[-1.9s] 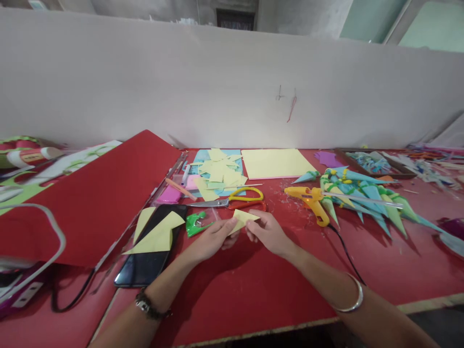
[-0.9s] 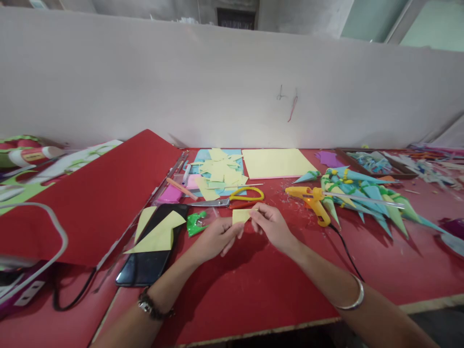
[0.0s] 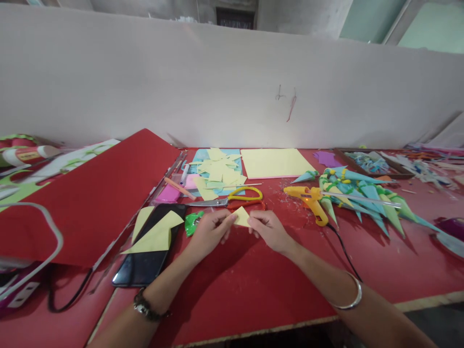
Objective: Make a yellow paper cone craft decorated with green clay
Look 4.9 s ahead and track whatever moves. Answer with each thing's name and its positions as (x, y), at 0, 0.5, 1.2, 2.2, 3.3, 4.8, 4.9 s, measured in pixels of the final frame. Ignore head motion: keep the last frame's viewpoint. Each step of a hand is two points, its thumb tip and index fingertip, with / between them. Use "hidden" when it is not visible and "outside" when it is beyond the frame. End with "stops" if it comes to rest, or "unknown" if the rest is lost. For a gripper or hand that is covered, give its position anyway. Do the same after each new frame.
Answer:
small folded yellow paper: (241, 217) (243, 224) (246, 226) (243, 206) (241, 214) (231, 222) (231, 221)
left hand: (237, 216)/(229, 235) (238, 222)/(226, 241) (242, 221)/(233, 238) (204, 192)/(214, 201) (173, 230)/(168, 213) (225, 229)/(226, 209) (224, 230)/(227, 208)
right hand: (246, 221)/(252, 236) (243, 220)/(248, 235) (247, 214)/(256, 228) (250, 207)/(249, 221) (247, 215)/(247, 229) (238, 192)/(237, 198) (239, 182)/(237, 181)

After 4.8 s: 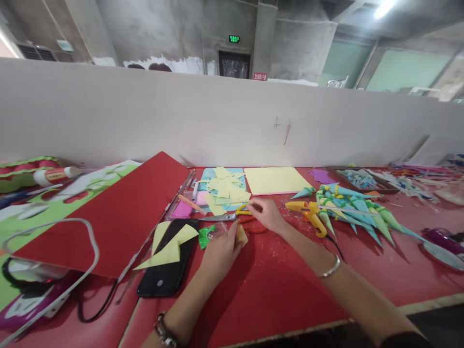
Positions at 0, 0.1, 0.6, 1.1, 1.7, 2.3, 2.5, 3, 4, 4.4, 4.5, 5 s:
yellow paper sheet: (276, 180) (276, 180) (276, 180) (268, 178) (255, 174) (282, 276) (278, 278) (273, 281) (265, 278) stops
left hand: (236, 241)/(236, 223) (235, 242)/(237, 221) (234, 246)/(241, 229) (236, 247)/(242, 231) (232, 241)/(238, 225) (247, 267)/(251, 245) (261, 311)/(264, 270) (261, 328)/(259, 264) (265, 308)/(255, 258) stops
right hand: (247, 206)/(246, 212) (247, 198)/(245, 197) (260, 187)/(262, 184) unknown

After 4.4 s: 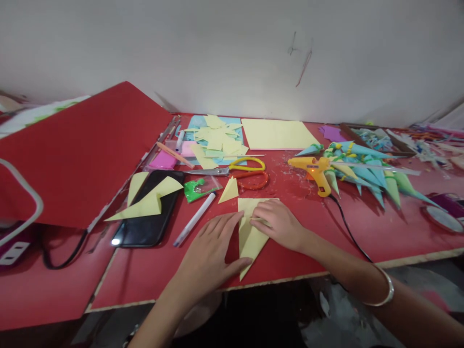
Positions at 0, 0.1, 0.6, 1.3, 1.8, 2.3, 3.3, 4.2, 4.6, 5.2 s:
yellow paper sheet: (252, 235) (252, 235) (252, 235) (253, 234) (252, 233) (256, 228) (256, 230) (252, 248) (256, 252) (258, 243)
left hand: (248, 259)/(244, 216) (248, 259)/(244, 216) (248, 260)/(242, 217) (245, 268)/(251, 241) (241, 272)/(251, 235) (236, 275)/(251, 236) (227, 284)/(248, 234) (249, 286)/(254, 266) (243, 289)/(258, 279) (239, 271)/(237, 275)
right hand: (249, 222)/(256, 224) (249, 221)/(256, 224) (248, 221)/(257, 224) (250, 219)/(257, 223) (260, 228)/(251, 222) (266, 285)/(249, 270) (293, 224)/(278, 208) (267, 299)/(259, 242) (268, 288)/(257, 254) (267, 265)/(264, 266)

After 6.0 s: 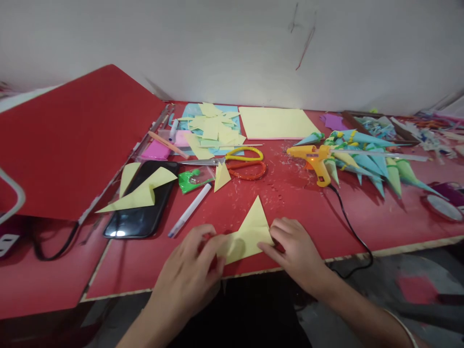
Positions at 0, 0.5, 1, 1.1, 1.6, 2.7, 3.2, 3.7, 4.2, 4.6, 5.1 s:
yellow paper sheet: (250, 235) (251, 232) (247, 236) (246, 236) (248, 235) (248, 247) (261, 225) (260, 226) (257, 228) (255, 230) (253, 231)
yellow paper strip: hidden hidden hidden hidden hidden hidden hidden hidden (267, 227) (268, 223) (277, 223)
left hand: (218, 254)/(227, 248) (222, 269)/(249, 254) (191, 267)/(226, 261) (191, 266)/(225, 260) (178, 269)/(222, 263) (193, 265)/(223, 254) (245, 235)/(247, 216) (243, 226)/(245, 206) stops
right hand: (259, 240)/(273, 249) (258, 239)/(273, 247) (264, 244)/(253, 230) (261, 254)/(238, 248) (276, 268)/(249, 253) (260, 243)/(249, 234) (267, 197)/(257, 207) (262, 205)/(256, 204) (268, 210)/(256, 210) (268, 219)/(264, 210) (280, 222)/(273, 220)

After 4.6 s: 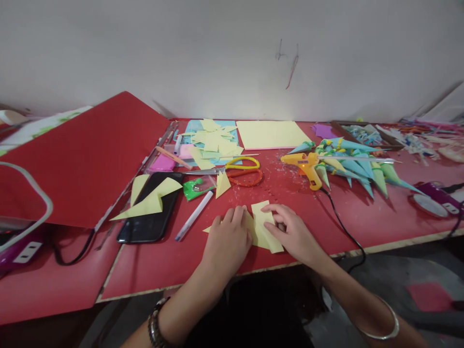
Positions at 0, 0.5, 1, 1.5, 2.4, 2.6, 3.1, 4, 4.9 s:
yellow paper sheet: (255, 232) (253, 233) (254, 234) (248, 229) (237, 221) (235, 220) (248, 256) (240, 237) (239, 237)
yellow paper strip: (267, 225) (275, 225) (290, 225) (257, 205) hidden hidden hidden hidden hidden
left hand: (244, 228)/(246, 210) (246, 228)/(246, 208) (246, 227)/(247, 209) (254, 215)/(244, 227) unknown
right hand: (266, 221)/(262, 213) (277, 224)/(271, 223) (294, 222)/(287, 224) (264, 203)/(263, 189) (258, 232)/(251, 211) (257, 232)/(246, 232) (251, 246)/(252, 246) (255, 231)/(263, 247) (253, 224)/(261, 240)

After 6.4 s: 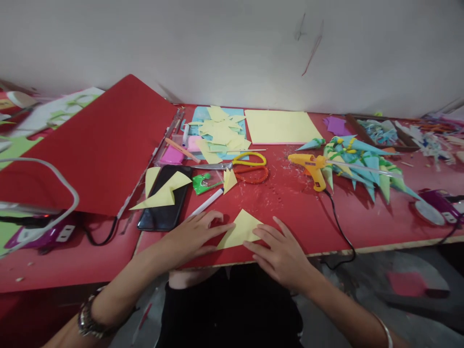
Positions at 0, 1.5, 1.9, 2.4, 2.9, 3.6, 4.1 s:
yellow paper sheet: (242, 230) (253, 240) (260, 256) (266, 235) (250, 240) (251, 221) (249, 181)
white pen: (207, 203) (200, 210) (200, 210) (200, 210) (200, 210) (200, 210) hidden
left hand: (213, 244)/(236, 228) (245, 255)/(248, 257) (251, 237)/(244, 246) (212, 212)/(214, 217) (246, 235)/(231, 248) (229, 219)/(214, 239) (216, 185)/(224, 176)
right hand: (254, 256)/(244, 244) (261, 253)/(260, 254) (255, 235)/(260, 242) (273, 227)/(275, 235) (259, 230)/(260, 237) (277, 205)/(270, 200) (266, 179)/(263, 187)

